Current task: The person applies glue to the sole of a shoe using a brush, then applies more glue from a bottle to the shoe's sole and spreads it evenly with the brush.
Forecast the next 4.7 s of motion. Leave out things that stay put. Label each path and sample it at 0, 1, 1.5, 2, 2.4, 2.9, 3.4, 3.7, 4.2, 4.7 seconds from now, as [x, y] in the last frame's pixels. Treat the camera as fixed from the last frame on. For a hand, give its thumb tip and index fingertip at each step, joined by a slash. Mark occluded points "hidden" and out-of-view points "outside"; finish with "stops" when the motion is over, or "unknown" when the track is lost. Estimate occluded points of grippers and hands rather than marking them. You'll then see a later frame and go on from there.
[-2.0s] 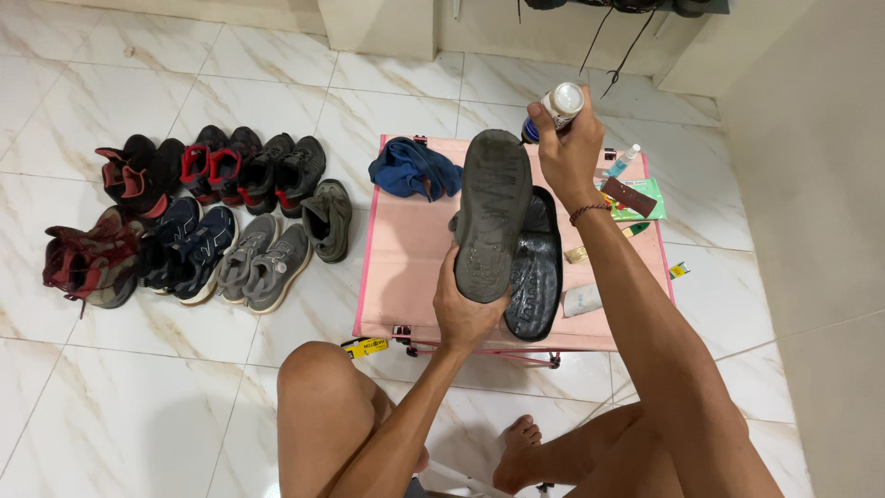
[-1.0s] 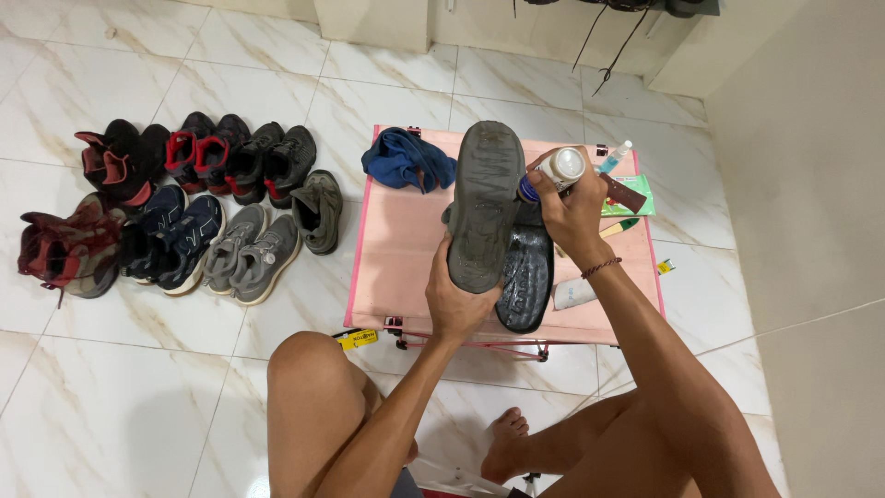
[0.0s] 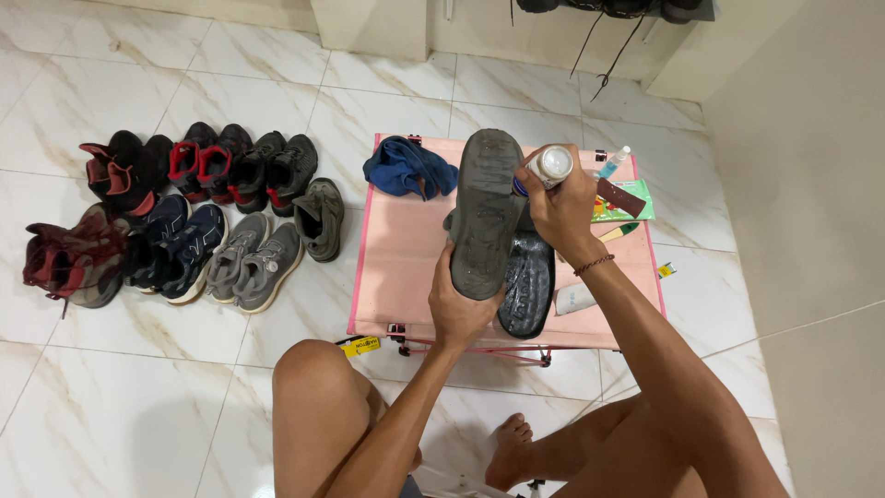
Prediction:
glue bottle with blue label and black nozzle: [542, 172] [523, 173] [502, 177] [497, 173] [512, 198] [526, 199] [510, 158] [506, 128] [500, 133] [498, 117]
right hand: [520, 173]/[543, 173] [509, 171]/[522, 176] [481, 181]/[498, 182] [474, 181]/[492, 176] [490, 205]/[506, 200] [505, 204]/[520, 200] [494, 155]/[511, 162] [492, 121]/[512, 132] [480, 129]/[501, 134] [479, 111]/[502, 126]

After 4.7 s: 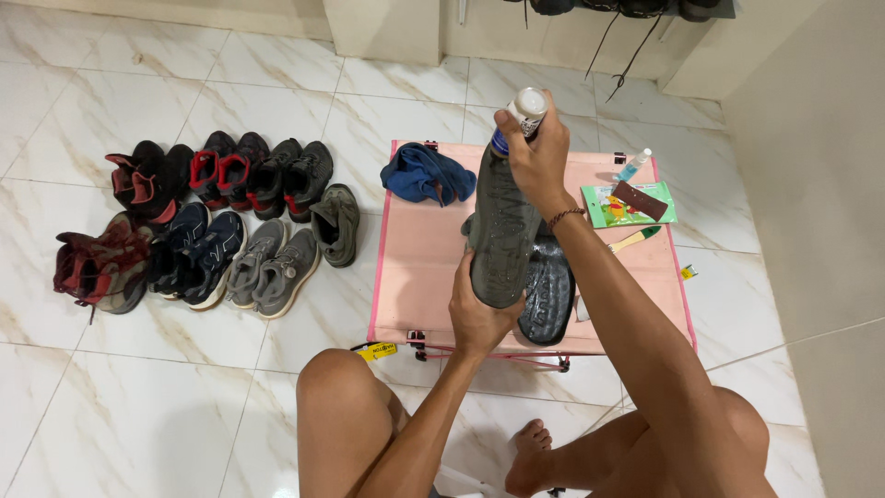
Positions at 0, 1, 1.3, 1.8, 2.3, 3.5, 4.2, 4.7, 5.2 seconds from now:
glue bottle with blue label and black nozzle: [519, 120] [533, 101] [546, 106] [565, 138] [574, 160] [570, 214] [580, 230] [595, 183] [595, 139]
right hand: [499, 116]/[522, 129] [512, 87]/[534, 101] [534, 89]/[547, 97] [576, 114]/[576, 134] [573, 156]/[593, 145] [563, 236]/[577, 206] [599, 246]/[579, 213] [615, 196]/[586, 178] [578, 146]/[596, 126]

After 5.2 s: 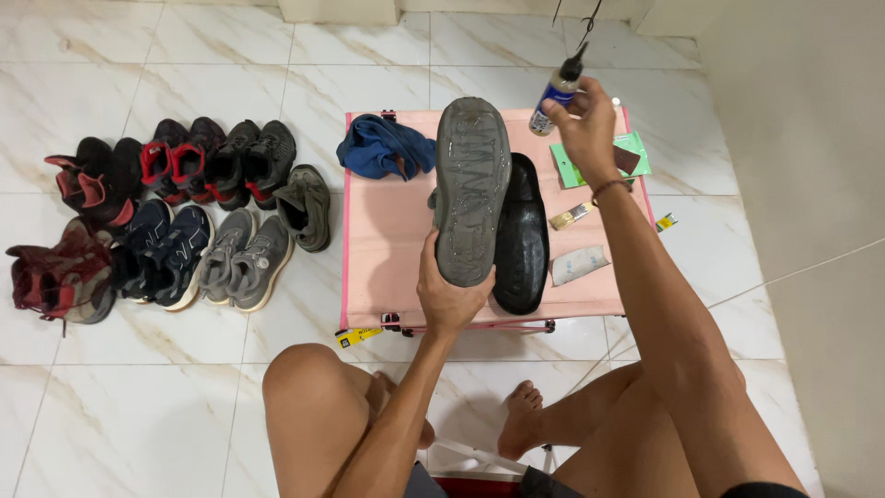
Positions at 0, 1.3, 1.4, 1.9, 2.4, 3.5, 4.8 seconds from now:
glue bottle with blue label and black nozzle: [557, 95] [531, 122] stops
paintbrush with green-tipped wooden handle: [581, 210] [591, 206] [595, 207] [606, 85] [515, 176] [519, 203] [496, 262]
right hand: [540, 105]/[558, 81] [578, 210]/[603, 213] [587, 203]/[597, 215] [587, 91]/[588, 91] [513, 190]/[507, 178] [518, 220]/[514, 206] [493, 282]/[487, 266]

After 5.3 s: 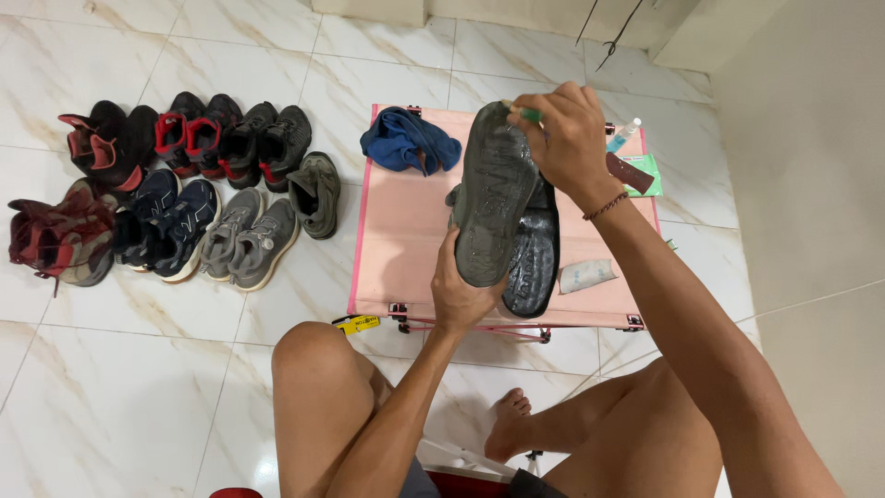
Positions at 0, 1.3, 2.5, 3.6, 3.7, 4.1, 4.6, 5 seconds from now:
paintbrush with green-tipped wooden handle: [521, 112] [500, 119] [515, 179] [493, 245] [498, 219] [491, 270] [485, 292] [483, 300]
right hand: [511, 118]/[518, 113] [490, 128]/[499, 123] [514, 188]/[507, 181] [494, 255]/[486, 248] [498, 227]/[486, 220] [494, 283]/[483, 274] [491, 304]/[478, 296] [491, 315]/[480, 305]

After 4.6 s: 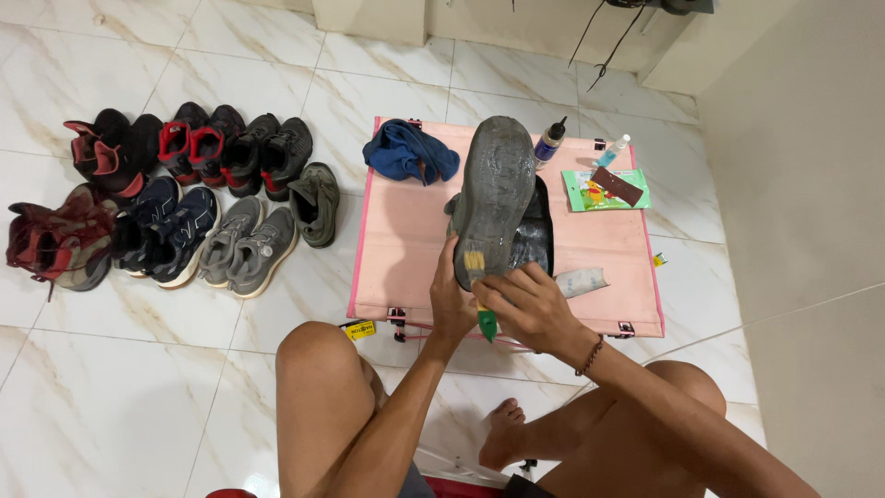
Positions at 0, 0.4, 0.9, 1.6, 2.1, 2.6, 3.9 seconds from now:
paintbrush with green-tipped wooden handle: [481, 295] [479, 303] [487, 317] [505, 296] [486, 307] [503, 306] [515, 232]
right hand: [487, 305]/[474, 298] [487, 317]/[476, 307] [496, 328]/[480, 317] [504, 307]/[495, 291] [487, 317]/[479, 303] [510, 318]/[492, 308] [514, 247]/[507, 235]

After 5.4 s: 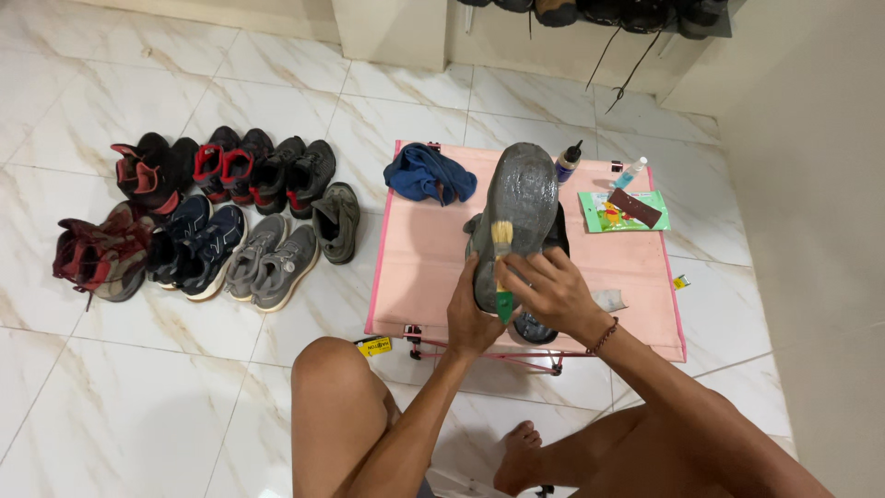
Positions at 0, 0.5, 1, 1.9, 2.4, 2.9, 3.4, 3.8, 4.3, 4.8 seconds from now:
olive-gray sneaker: [516, 221] [516, 221] [519, 225] [519, 237] [533, 237] [543, 237] [536, 235] stops
paintbrush with green-tipped wooden handle: [503, 268] [498, 300] [505, 291] [538, 206] [593, 205] [591, 215] [596, 213] [620, 205] [604, 205] [586, 210]
left hand: [525, 306]/[478, 264] [507, 295]/[479, 263] [523, 305]/[484, 266] [525, 312]/[497, 269] [527, 301]/[501, 258] [532, 310]/[511, 264] [544, 317]/[508, 263] stops
right hand: [513, 287]/[497, 275] [507, 313]/[493, 306] [514, 296]/[500, 297] [532, 211]/[548, 216] [587, 205]/[584, 213] [581, 218]/[587, 222] [590, 217]/[594, 219] [610, 201]/[618, 214] [596, 204]/[598, 212] [576, 212]/[579, 216]

